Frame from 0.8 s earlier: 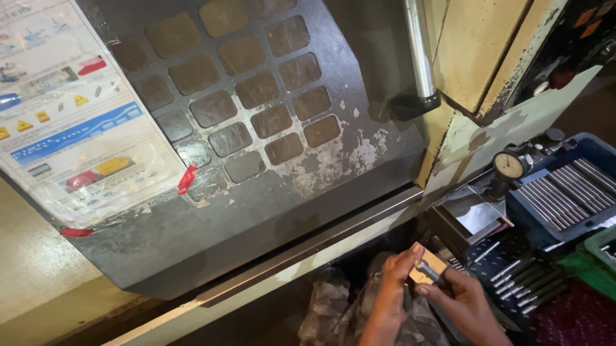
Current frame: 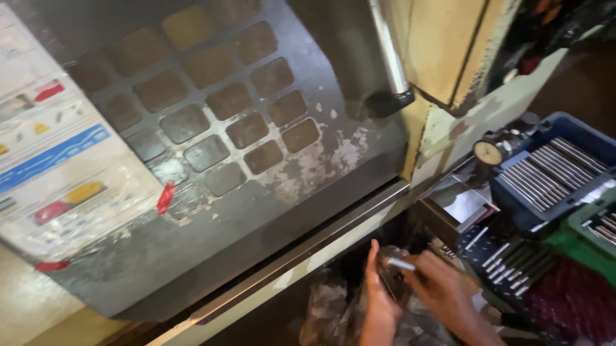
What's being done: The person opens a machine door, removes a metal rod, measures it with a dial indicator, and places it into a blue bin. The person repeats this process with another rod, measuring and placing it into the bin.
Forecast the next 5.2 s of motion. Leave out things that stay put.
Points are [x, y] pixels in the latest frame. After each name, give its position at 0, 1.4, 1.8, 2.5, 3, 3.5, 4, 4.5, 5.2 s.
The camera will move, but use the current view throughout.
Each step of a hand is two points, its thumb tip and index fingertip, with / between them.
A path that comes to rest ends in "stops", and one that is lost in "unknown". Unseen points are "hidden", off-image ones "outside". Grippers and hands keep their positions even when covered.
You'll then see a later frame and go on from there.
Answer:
polished steel rod: [404, 265] [454, 238] [485, 183] [524, 194] hidden hidden hidden hidden hidden
small tan sandpaper piece: [390, 264] [437, 248] hidden hidden hidden hidden hidden hidden hidden
polished steel rod: [476, 238] [476, 238] [476, 238] [476, 238] [476, 238] [476, 238] [489, 246] [479, 247] [441, 242]
left hand: [371, 248]/[393, 255] [427, 247]/[422, 233] [418, 252]/[417, 245] [430, 250]/[431, 248] [466, 264]/[458, 252] [465, 250]/[464, 246] [485, 261]/[475, 258] [482, 255]/[480, 241] [386, 211]/[397, 208]
right hand: [406, 276]/[401, 262] [448, 253]/[454, 256] [486, 191]/[490, 188] [520, 186]/[527, 187] [497, 203]/[513, 192] [485, 247]/[485, 247] [485, 246]/[480, 255] [472, 248]/[462, 248] [429, 241]/[409, 234]

